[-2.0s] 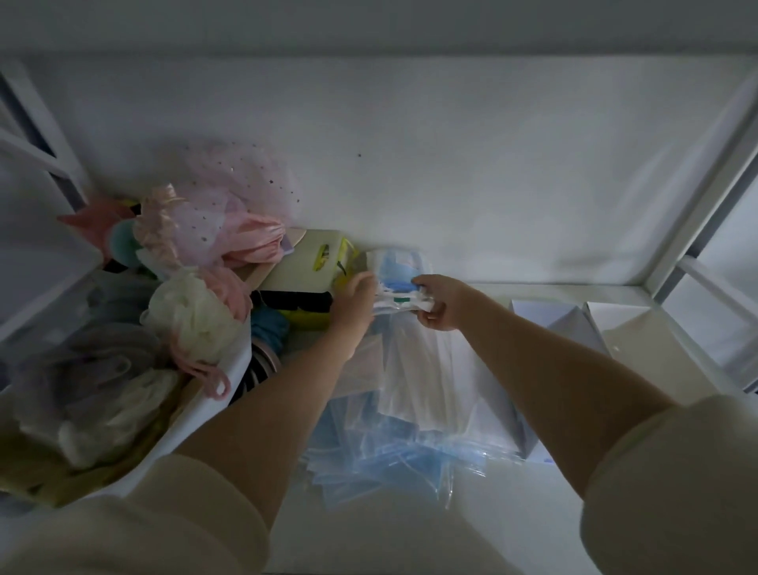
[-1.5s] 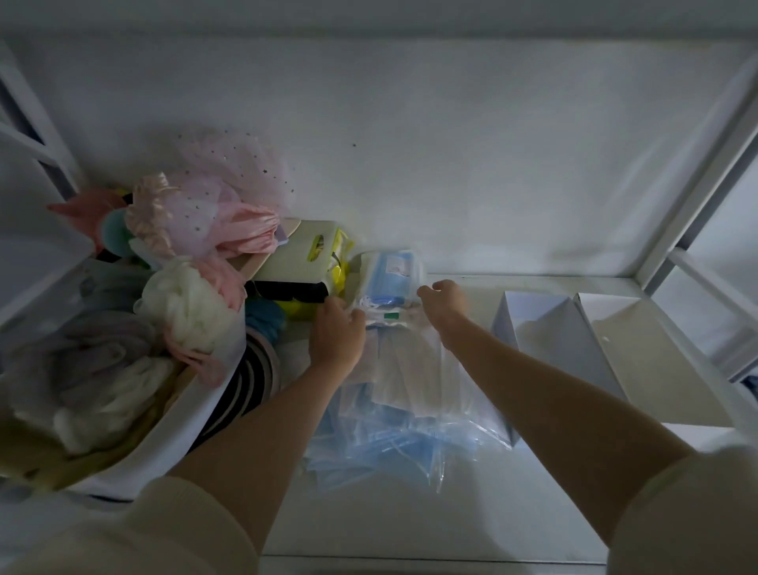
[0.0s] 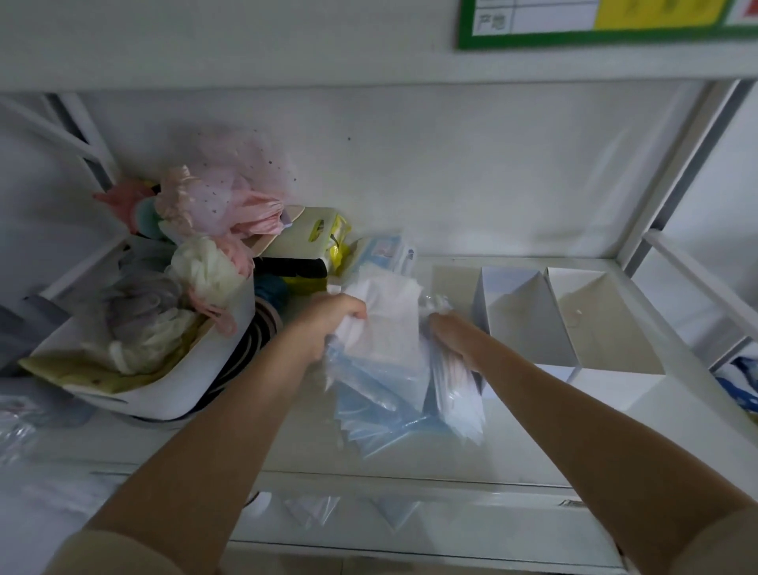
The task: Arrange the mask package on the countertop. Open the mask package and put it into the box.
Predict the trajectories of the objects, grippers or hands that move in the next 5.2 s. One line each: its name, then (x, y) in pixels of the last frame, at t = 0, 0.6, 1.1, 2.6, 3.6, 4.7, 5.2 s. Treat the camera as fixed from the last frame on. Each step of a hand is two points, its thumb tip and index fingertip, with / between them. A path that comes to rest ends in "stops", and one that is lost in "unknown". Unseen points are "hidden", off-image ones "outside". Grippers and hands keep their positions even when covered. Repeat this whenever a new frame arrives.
white mask box with flap: (523, 322) (523, 322) (523, 322) (524, 354) (529, 349) stops
thick stack of wrapped masks: (379, 338) (381, 249) (529, 211) (507, 259) (516, 277) (510, 296) (510, 296)
thin stack of wrapped masks: (456, 385) (456, 385) (456, 385) (456, 385) (456, 385) (456, 385) (423, 328)
left hand: (365, 314)/(357, 313) (354, 245)/(350, 244) (508, 253)/(513, 241) (492, 306)/(477, 275) (517, 228)/(519, 226) (365, 349)/(356, 360) (415, 314)/(429, 321)
right hand: (428, 321)/(433, 311) (450, 239)/(423, 265) (527, 252)/(522, 241) (506, 338)/(516, 319) (514, 316)/(522, 295) (388, 374)/(429, 329) (410, 299)/(418, 305)

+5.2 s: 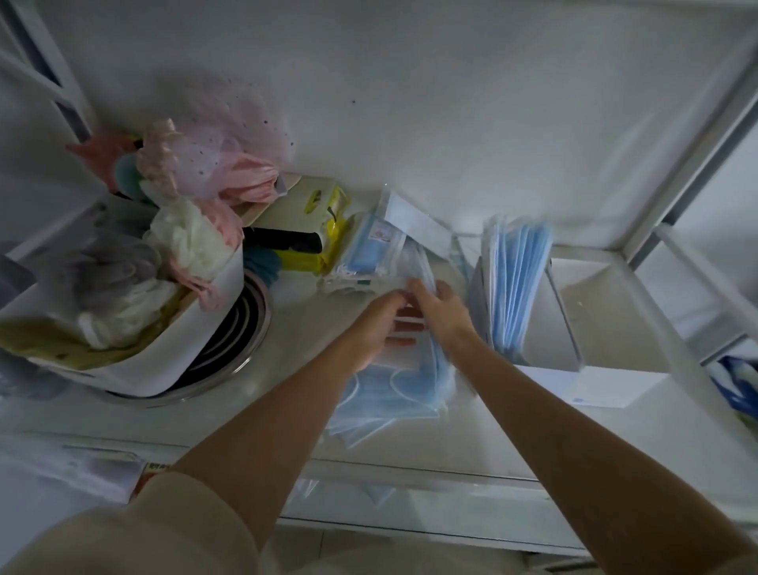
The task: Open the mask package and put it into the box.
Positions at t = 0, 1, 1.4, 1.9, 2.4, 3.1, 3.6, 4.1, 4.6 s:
thick stack of wrapped masks: (513, 285) (518, 265) (515, 285) (515, 285) (515, 285) (515, 285) (515, 285) (529, 279) (546, 272)
thin stack of wrapped masks: (420, 314) (642, 256) (576, 282) stops
stack of blue and white wrapped masks: (381, 397) (381, 397) (381, 397) (381, 397) (385, 377) (372, 382) (379, 293) (635, 246) outside
left hand: (413, 298)/(428, 306) (550, 265)/(565, 262) (407, 266)/(412, 264) (341, 339)/(307, 332) (367, 327)/(372, 336) (331, 347)/(349, 345) (370, 308)/(374, 290) (555, 274)/(555, 235) (541, 307)/(533, 239)
right hand: (410, 283)/(416, 289) (648, 285)/(660, 265) (570, 273)/(599, 235) (394, 359)/(416, 332) (400, 343)/(424, 310) (420, 378)/(423, 353) (448, 260)/(474, 243) (574, 253)/(569, 238) (673, 264)/(687, 241)

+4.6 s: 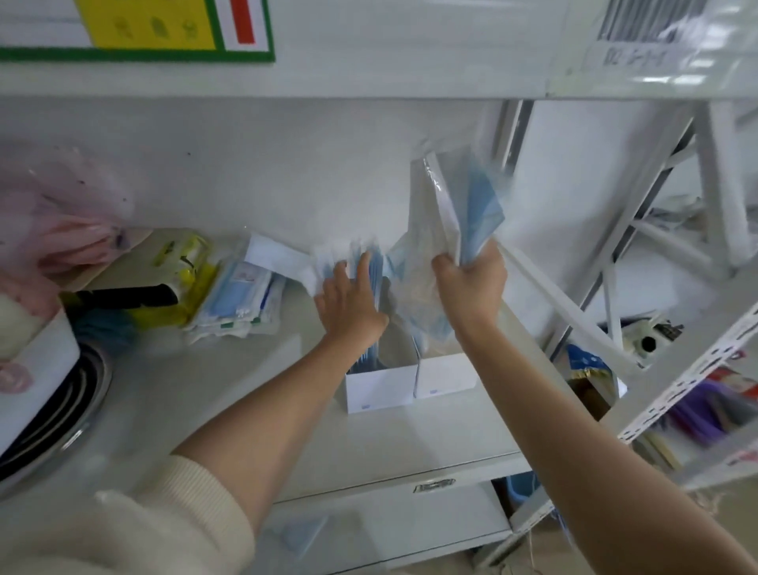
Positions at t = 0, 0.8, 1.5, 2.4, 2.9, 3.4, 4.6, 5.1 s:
white mask box with flap: (381, 362) (372, 367) (371, 360) (313, 366) (255, 386) (240, 408) (247, 394) (240, 384)
white open cardboard box: (444, 362) (444, 362) (444, 362) (422, 331) (457, 346) (462, 338) stops
thick stack of wrapped masks: (359, 285) (341, 322) (214, 332) stops
stack of blue and white wrapped masks: (444, 237) (355, 285) (355, 292) (257, 334) stops
few wrapped masks: hidden hidden hidden hidden (361, 282) (361, 282) (361, 282) (363, 307)
left hand: (384, 316)/(364, 257) (339, 302)/(340, 299) (343, 332)/(337, 318) (277, 344)/(281, 326) (219, 368)/(216, 359) (173, 349)/(156, 327) (259, 259)/(251, 264) (263, 241)/(259, 247)
right hand: (444, 261)/(451, 241) (366, 312)/(379, 292) (339, 352)/(380, 298) (338, 304)/(352, 307) (412, 337)/(405, 319) (406, 325)/(401, 291) (329, 305)/(328, 288) (337, 312)/(341, 301)

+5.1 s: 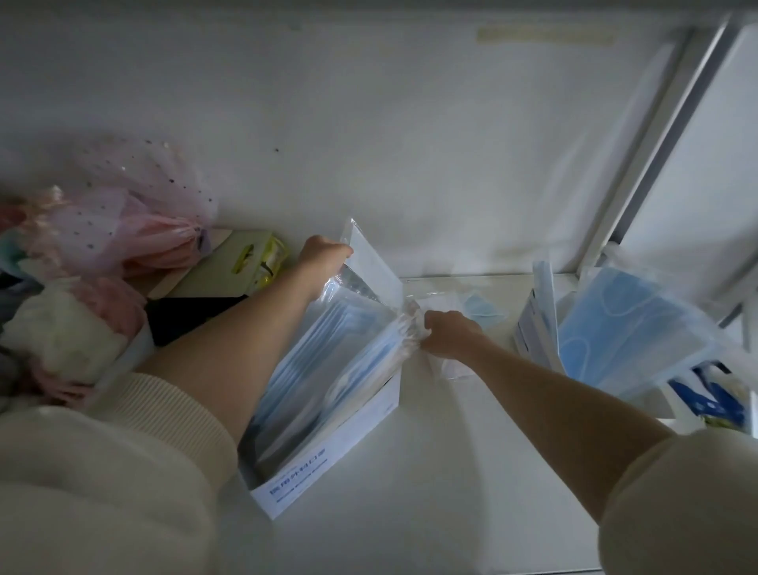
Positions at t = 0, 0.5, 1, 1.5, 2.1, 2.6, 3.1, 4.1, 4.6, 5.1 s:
white mask box with flap: (326, 424) (325, 426) (358, 471) (358, 471) (358, 471) (358, 471) (358, 471) (410, 461) (497, 447) (504, 447)
white open cardboard box: (574, 368) (574, 368) (574, 368) (574, 368) (577, 384) (580, 401) (606, 406) stops
thick stack of wrapped masks: (306, 362) (306, 362) (306, 362) (306, 362) (306, 362) (306, 362) (306, 362) (306, 362) (306, 362) (467, 354)
few wrapped masks: (450, 330) (448, 320) (488, 254) (598, 284) (725, 265) (581, 323) (627, 353) stops
left hand: (351, 251)/(346, 258) (355, 246)/(358, 251) (476, 217)/(486, 223) (577, 296)/(526, 237) (584, 315)/(535, 297) (549, 366)/(546, 340) (510, 315)/(512, 305) (382, 381)/(377, 385) (459, 353)/(429, 342) (430, 341)/(433, 361)
right hand: (426, 337)/(427, 322) (445, 340)/(440, 337) (486, 265)/(489, 250) (633, 298)/(635, 297) (743, 284)/(733, 279) (594, 353)/(596, 339) (556, 356)/(561, 311) (446, 359)/(446, 357) (579, 282)/(547, 267) (463, 360)/(465, 331)

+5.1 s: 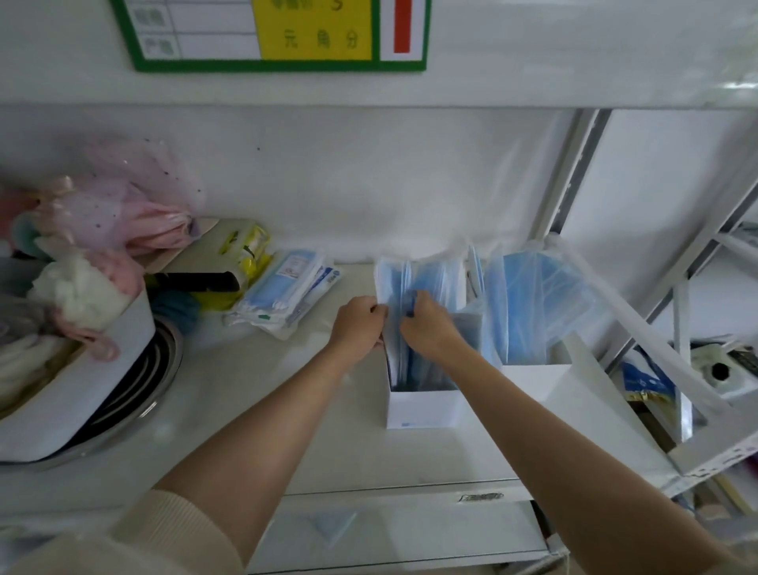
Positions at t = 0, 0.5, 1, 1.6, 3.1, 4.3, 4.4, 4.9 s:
left hand: (381, 306)/(383, 322) (363, 297)/(361, 313) (380, 306)/(379, 285) (403, 291)/(389, 318) (373, 298)/(364, 286) (389, 308)/(378, 281) (413, 311)/(396, 277) (412, 318)/(397, 307)
right hand: (404, 318)/(410, 297) (422, 324)/(411, 272) (429, 313)/(423, 274) (400, 308)/(407, 296) (410, 315)/(408, 313) (406, 313)/(393, 316) (427, 314)/(418, 282) (442, 317)/(426, 303)

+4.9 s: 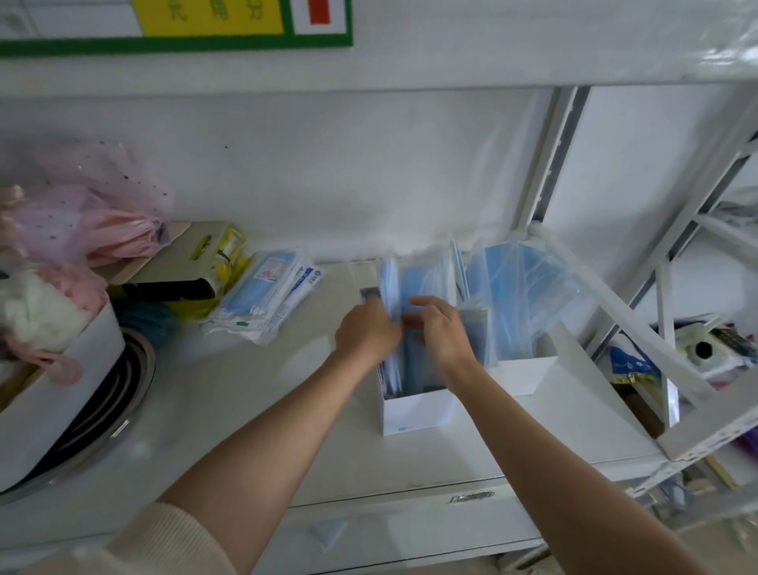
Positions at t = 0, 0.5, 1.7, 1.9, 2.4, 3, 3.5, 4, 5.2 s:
white open cardboard box: (513, 353) (513, 353) (513, 353) (514, 357) (505, 357) (504, 360) (499, 364) stops
batch of blue wrapped masks: (392, 314) (374, 304) (568, 253) (559, 257) (493, 276) (480, 316) (474, 319) (482, 321) (472, 309)
left hand: (394, 317)/(378, 307) (381, 310)/(382, 308) (470, 325)/(469, 304) (475, 333)/(483, 304) (465, 323)/(467, 319) (476, 327)/(470, 304) (471, 329)/(459, 299) (467, 329)/(462, 302) (467, 330)/(458, 292)
right hand: (423, 315)/(407, 302) (359, 357)/(369, 309) (567, 271)/(572, 266) (561, 273)/(565, 263) (510, 283)/(515, 281) (474, 304)/(480, 308) (462, 301)/(471, 291) (492, 288)/(486, 296) (485, 311)/(481, 315)

